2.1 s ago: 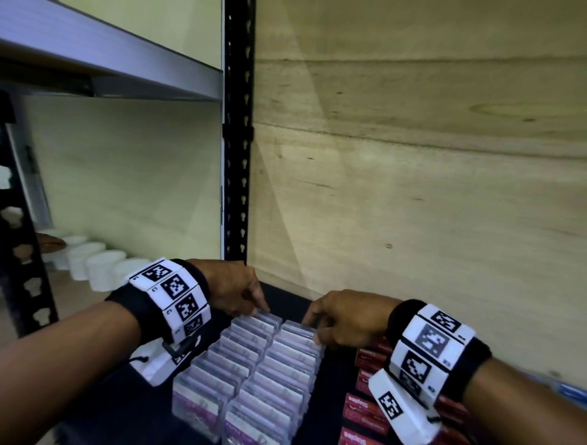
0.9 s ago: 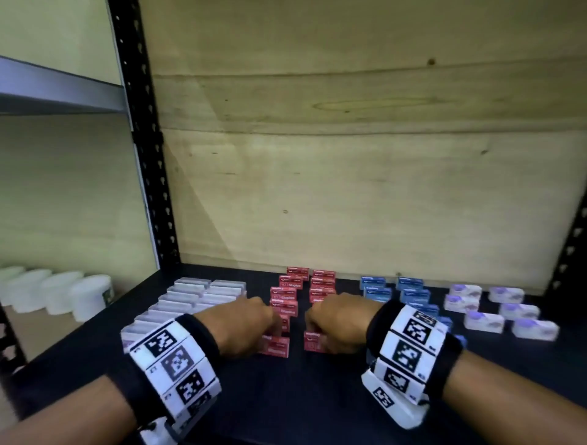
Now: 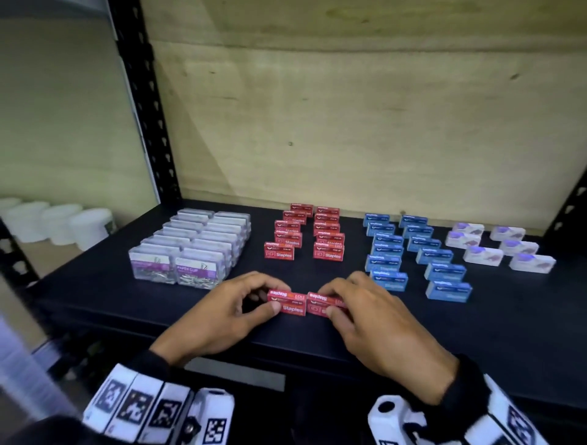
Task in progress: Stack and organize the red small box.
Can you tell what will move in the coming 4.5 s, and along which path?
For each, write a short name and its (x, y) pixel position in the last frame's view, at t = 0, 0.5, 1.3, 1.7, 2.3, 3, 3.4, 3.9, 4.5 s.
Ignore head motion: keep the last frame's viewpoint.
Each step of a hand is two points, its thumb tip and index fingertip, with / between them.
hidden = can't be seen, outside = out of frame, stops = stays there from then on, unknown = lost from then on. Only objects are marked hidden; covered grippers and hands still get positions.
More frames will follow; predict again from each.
small red staples box: (324, 306) (323, 304) (317, 304) (317, 306) (317, 306) (317, 306) (317, 306) (314, 303) (305, 305)
small red staples box: (279, 250) (279, 250) (279, 250) (279, 250) (281, 251) (271, 269) (264, 286) (276, 287) (279, 288)
small red staples box: (328, 251) (328, 251) (328, 251) (328, 251) (328, 252) (324, 268) (327, 292) (322, 290) (307, 291)
left hand: (281, 307)/(290, 295) (277, 302)/(284, 288) (281, 304)/(284, 283) (288, 250)/(284, 238) (269, 251)/(280, 237) (262, 261)/(272, 256) (253, 284)/(264, 282) (274, 313)/(286, 287) (274, 306)/(288, 286)
right hand: (322, 303)/(313, 290) (322, 313)/(317, 302) (319, 312)/(317, 292) (330, 287)/(323, 265) (342, 249)/(345, 242) (336, 256)/(335, 253) (336, 285)/(338, 287) (320, 317)/(320, 293) (303, 310)/(304, 287)

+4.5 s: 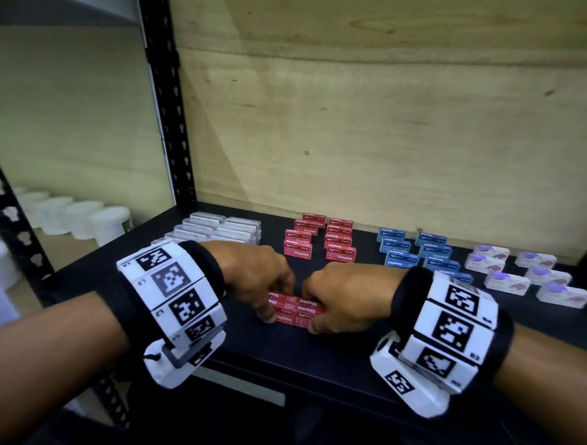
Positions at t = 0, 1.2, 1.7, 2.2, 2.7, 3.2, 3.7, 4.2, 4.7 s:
small red staples box: (297, 250) (299, 250) (284, 269) (266, 290) (270, 291) (287, 294) (280, 291) stops
small red staples box: (340, 254) (340, 254) (333, 283) (333, 302) (332, 301) (316, 299) stops
left hand: (276, 320)/(293, 299) (291, 240)/(300, 233) (273, 257)/(283, 255) (257, 283)/(264, 283) (248, 328)/(279, 295) (277, 324)/(289, 297) (271, 295)/(294, 258) (291, 232)/(291, 216) (291, 231)/(293, 224)
right hand: (306, 327)/(310, 302) (348, 244)/(346, 240) (343, 279)/(347, 277) (340, 305)/(349, 301) (327, 335)/(324, 299) (308, 330)/(309, 298) (304, 280)/(316, 271) (348, 234)/(354, 225) (348, 237)/(349, 238)

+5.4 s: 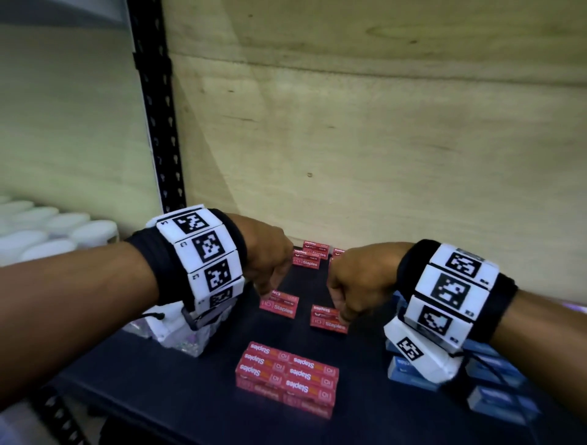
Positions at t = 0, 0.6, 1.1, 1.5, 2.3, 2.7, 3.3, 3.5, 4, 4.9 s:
small red staples box: (279, 304) (256, 341) (269, 344) stops
small red staples box: (329, 319) (330, 361) (318, 356) stops
small red staples box: (306, 260) (306, 260) (306, 260) (306, 260) (308, 258) (302, 269) (270, 327) (267, 332) (275, 335) hidden
small red staples box: (342, 268) (342, 268) (342, 268) (342, 268) (341, 266) (341, 275) (335, 347) (335, 351) (319, 347) hidden
left hand: (270, 292)/(272, 288) (244, 336)/(249, 332) (259, 328)/(262, 336) (277, 321)/(272, 319) (298, 254)/(301, 245) (293, 260)/(297, 253) (250, 320)/(257, 320) (249, 324)/(256, 325) (273, 328)/(272, 331) (311, 240)/(315, 231)
right hand: (338, 316)/(340, 310) (347, 363)/(346, 369) (322, 352)/(327, 359) (315, 337)/(329, 341) (351, 269)/(357, 263) (354, 268)/(355, 268) (344, 345)/(346, 343) (344, 353)/(345, 353) (321, 340)/(322, 347) (351, 255)/(355, 248)

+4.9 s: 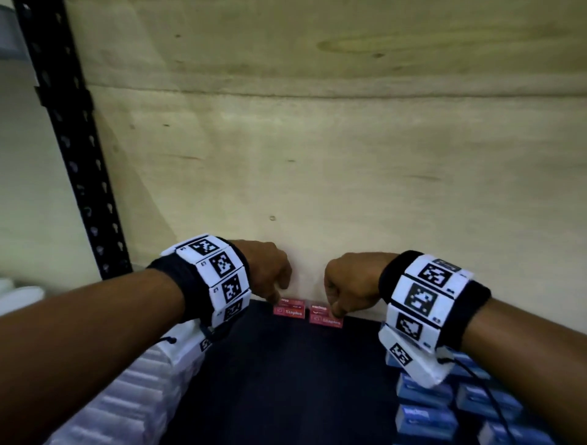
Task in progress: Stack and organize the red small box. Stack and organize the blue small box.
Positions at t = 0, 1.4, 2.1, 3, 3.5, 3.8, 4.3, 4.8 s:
small red staples box: (289, 307) outside outside outside outside outside outside outside
small red staples box: (326, 317) outside outside outside outside outside outside outside
left hand: (281, 299)/(287, 283) outside outside/(238, 440) outside/(221, 441) outside outside outside outside
right hand: (332, 314)/(337, 302) outside outside outside/(297, 425) outside outside outside outside

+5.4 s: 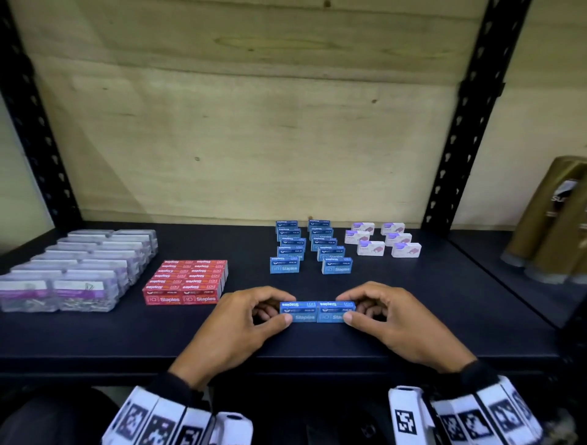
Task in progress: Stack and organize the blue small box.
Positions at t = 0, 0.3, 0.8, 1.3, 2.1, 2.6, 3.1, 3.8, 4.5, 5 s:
small blue staples box: (284, 265) (284, 265) (284, 265) (284, 269) (278, 303) (300, 299) stops
small blue staples box: (337, 266) (337, 266) (337, 266) (336, 268) (347, 299) (337, 299) stops
small blue staples box: (291, 252) (291, 252) (291, 252) (291, 252) (291, 252) (291, 252) (291, 253) (291, 254) (278, 283) (280, 298)
small blue staples box: (330, 252) (330, 252) (330, 252) (330, 252) (330, 252) (330, 252) (330, 252) (331, 254) (339, 284) (344, 296)
left hand: (293, 317)/(296, 302) (296, 298)/(293, 278) (285, 259)/(284, 243) (279, 267)/(280, 257) (267, 324)/(286, 297) (303, 320)/(301, 298) (318, 296)/(311, 276) (281, 254)/(277, 245) (269, 274)/(269, 274) (272, 295)/(270, 290)
right hand: (344, 318)/(338, 305) (350, 302)/(341, 292) (354, 259)/(349, 248) (347, 267)/(349, 263) (357, 320)/(345, 299) (334, 318)/(326, 299) (331, 300)/(324, 283) (343, 256)/(340, 247) (351, 282)/(352, 280) (356, 297)/(355, 295)

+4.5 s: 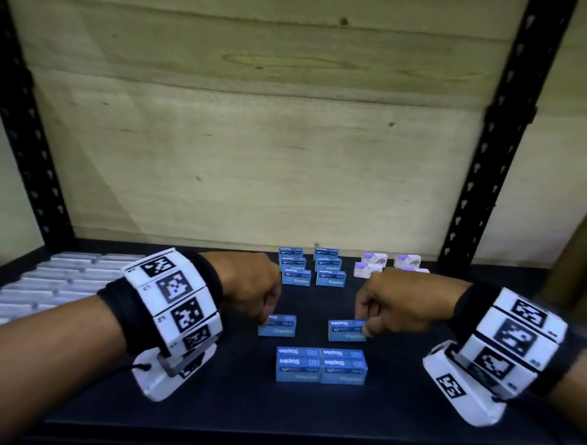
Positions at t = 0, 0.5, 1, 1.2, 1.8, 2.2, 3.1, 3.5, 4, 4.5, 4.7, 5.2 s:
small blue staples box: (277, 326) (278, 346) (284, 344) (289, 343) (304, 343) (305, 343) (299, 343) (299, 343) (299, 343) (299, 343) (299, 342) (305, 343)
small blue staples box: (347, 330) (353, 348) (353, 347) (349, 346) (342, 344) stops
small blue staples box: (296, 277) (296, 277) (296, 277) (296, 277) (296, 277) (296, 277) (300, 278) (290, 294) (276, 334) (279, 338) (290, 335) (305, 336)
small blue staples box: (331, 278) (331, 278) (331, 278) (331, 278) (331, 278) (331, 278) (330, 279) (338, 297) (351, 337) (353, 341) (348, 338) (339, 338)
left hand: (267, 317)/(267, 316) (268, 347)/(266, 340) (285, 397)/(292, 344) (294, 390)/(295, 343) (306, 386)/(310, 345) (313, 389)/(312, 344) (288, 271)/(289, 262) (280, 286)/(284, 278) (267, 330)/(273, 325) (269, 373)/(298, 330) (288, 389)/(305, 336) (308, 389)/(311, 341)
right hand: (362, 332)/(362, 328) (368, 354)/(367, 350) (355, 393)/(340, 348) (345, 391)/(333, 348) (334, 388)/(326, 347) (331, 386)/(326, 346) (341, 281)/(340, 270) (348, 299)/(352, 295) (359, 343)/(355, 341) (369, 383)/(341, 337) (355, 391)/(333, 342) (340, 391)/(326, 342)

